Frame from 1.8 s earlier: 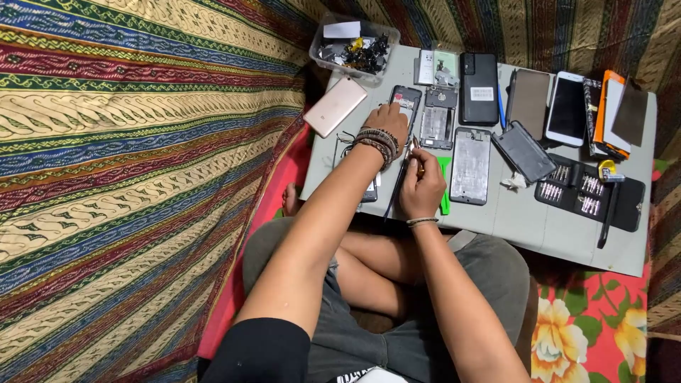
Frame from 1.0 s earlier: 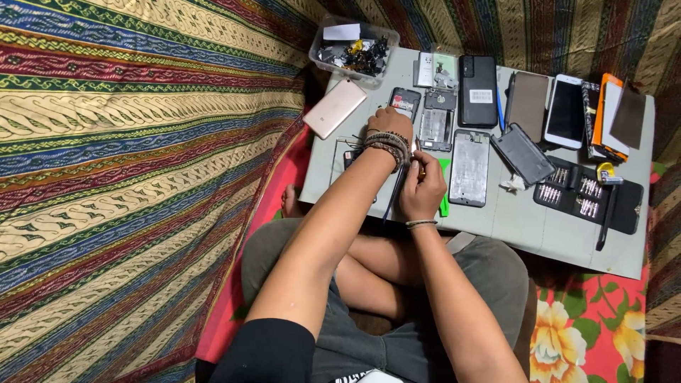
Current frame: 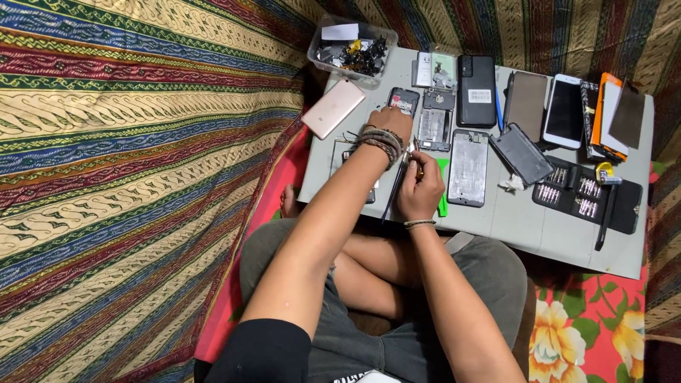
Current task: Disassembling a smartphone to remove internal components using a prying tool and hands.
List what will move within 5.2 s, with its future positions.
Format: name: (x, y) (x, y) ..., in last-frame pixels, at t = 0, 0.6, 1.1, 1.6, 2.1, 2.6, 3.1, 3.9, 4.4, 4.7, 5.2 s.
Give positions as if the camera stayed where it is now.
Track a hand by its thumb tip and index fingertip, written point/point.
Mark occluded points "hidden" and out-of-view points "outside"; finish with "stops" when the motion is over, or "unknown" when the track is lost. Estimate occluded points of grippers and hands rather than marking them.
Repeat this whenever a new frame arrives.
small gold-handled screwdriver: (417, 165) (418, 162) (417, 162) (417, 163) (418, 162) (418, 163) (417, 164) (409, 174) (382, 186) stops
left hand: (399, 130)/(397, 129) (399, 130)/(399, 132) (396, 135)/(402, 129) (393, 136)/(397, 129) (391, 135)/(396, 128) (394, 132)/(389, 135) (398, 132)/(389, 132) (341, 153)/(345, 165) (344, 172)/(348, 179) stops
right hand: (415, 162)/(412, 154) (415, 162)/(412, 154) (414, 162)/(411, 154) (414, 162)/(411, 154) (415, 161)/(412, 154) (415, 162)/(411, 154) (415, 161)/(411, 155) (407, 174)/(403, 161) (392, 185)/(380, 178) (394, 184)/(381, 177) (399, 183)/(385, 176)

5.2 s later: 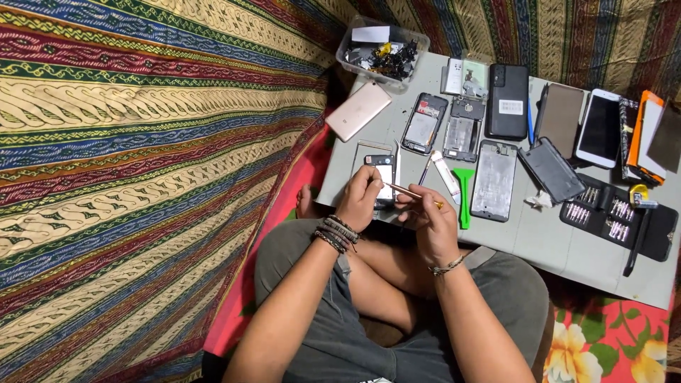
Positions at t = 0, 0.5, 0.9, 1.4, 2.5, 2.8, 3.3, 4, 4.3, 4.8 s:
small gold-handled screwdriver: (415, 196) (415, 196) (415, 196) (415, 195) (416, 194) (417, 196) (428, 191) (430, 191) (427, 188) (410, 207)
left hand: (374, 180)/(378, 186) (376, 178)/(380, 185) (376, 180)/(380, 186) (376, 177)/(381, 184) (380, 180)/(382, 185) (383, 182)/(385, 184) (381, 178)/(375, 167) (367, 181)/(365, 165) stops
right hand: (429, 194)/(414, 186) (431, 194)/(413, 186) (430, 194)/(414, 186) (432, 193)/(414, 185) (429, 191)/(414, 185) (426, 193)/(415, 187) (438, 188)/(429, 182) (433, 187)/(434, 185) (430, 184)/(431, 182) (408, 205)/(409, 198)

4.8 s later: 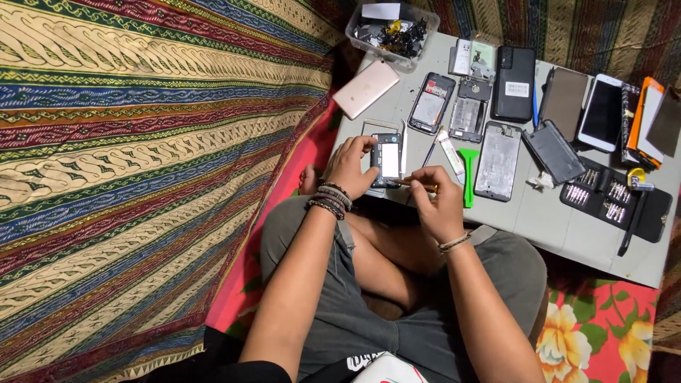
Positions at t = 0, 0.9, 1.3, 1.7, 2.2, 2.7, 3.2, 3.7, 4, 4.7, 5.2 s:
left hand: (376, 170)/(373, 143) (382, 176)/(377, 147) (373, 182)/(374, 146) (376, 185)/(370, 141) stops
right hand: (413, 182)/(414, 175) (393, 172)/(400, 172) (394, 168)/(407, 169) (391, 173)/(407, 171) (396, 174)/(399, 165) (389, 173)/(399, 168) (387, 172)/(400, 168) (390, 172)/(399, 162) (387, 171)/(400, 167) (395, 166)/(400, 164) (392, 166)/(400, 161)

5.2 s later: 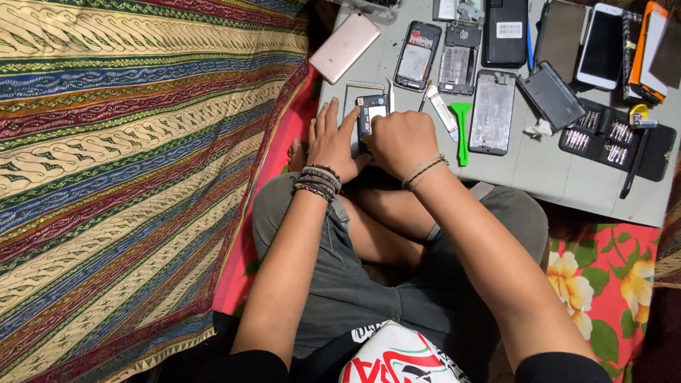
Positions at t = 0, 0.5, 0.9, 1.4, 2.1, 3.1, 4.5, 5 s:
left hand: (369, 157)/(356, 108) (367, 155)/(356, 108) (369, 155)/(357, 106) (369, 156)/(356, 107) (380, 156)/(372, 126) (378, 155)/(369, 117) stops
right hand: (379, 138)/(387, 131) (386, 144)/(395, 135) (397, 150)/(403, 146) (414, 146)/(417, 142) (411, 160)/(405, 148) stops

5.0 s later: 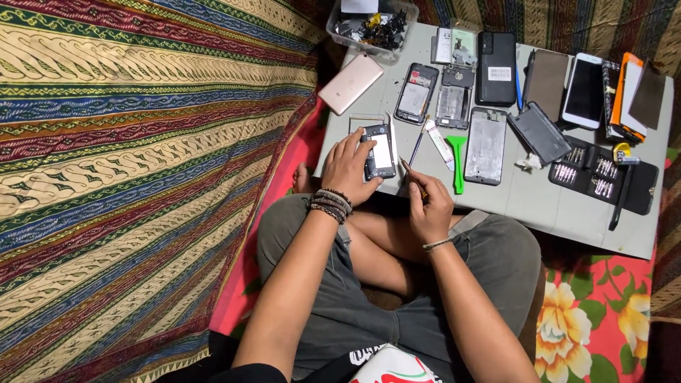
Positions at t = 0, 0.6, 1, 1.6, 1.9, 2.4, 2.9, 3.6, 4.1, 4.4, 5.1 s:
black opened phone chassis with silver battery bay: (377, 152) (377, 154) (377, 155) (376, 150) (391, 156) (407, 160) (355, 146) (352, 137) stops
small gold-handled screwdriver: (413, 179) (413, 180) (413, 180) (424, 180) (435, 176) (435, 172) (417, 163) (395, 174) (393, 178) (394, 177) (386, 174)
left hand: (378, 179)/(373, 142) (387, 185)/(377, 130) (387, 183)/(373, 128) (391, 176)/(371, 122) (407, 187)/(393, 129) (409, 185)/(382, 129) (358, 159)/(364, 167) (358, 154)/(360, 156) stops
right hand: (413, 184)/(411, 173) (413, 185)/(409, 175) (413, 186)/(410, 175) (419, 185)/(413, 173) (427, 182)/(425, 168) (423, 177)/(430, 164) (415, 167)/(410, 148) (389, 175)/(385, 164) (389, 178)/(383, 168) (390, 176)/(385, 168) (383, 177)/(379, 166)

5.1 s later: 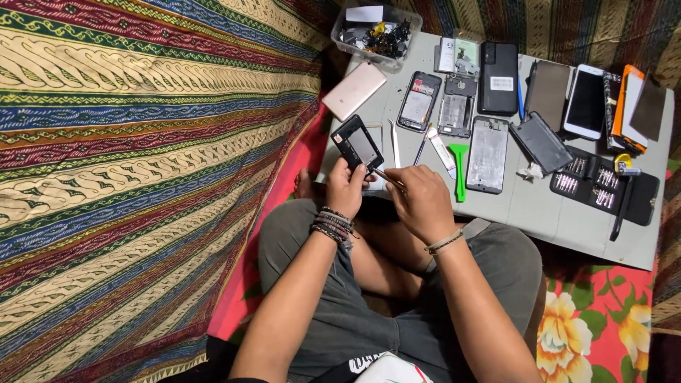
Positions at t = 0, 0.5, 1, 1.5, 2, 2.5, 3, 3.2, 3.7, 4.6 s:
black opened phone chassis with silver battery bay: (356, 146) (356, 146) (359, 145) (359, 145) (360, 146) (361, 147) (363, 150) (364, 151) (365, 154) (370, 156)
small gold-handled screwdriver: (393, 182) (392, 181) (394, 179) (393, 179) (396, 179) (417, 170) stops
right hand: (389, 184)/(385, 174) (387, 177)/(389, 176) (387, 180)/(392, 175) (389, 180)/(391, 176) (390, 179)/(396, 176) (417, 177)/(408, 168) stops

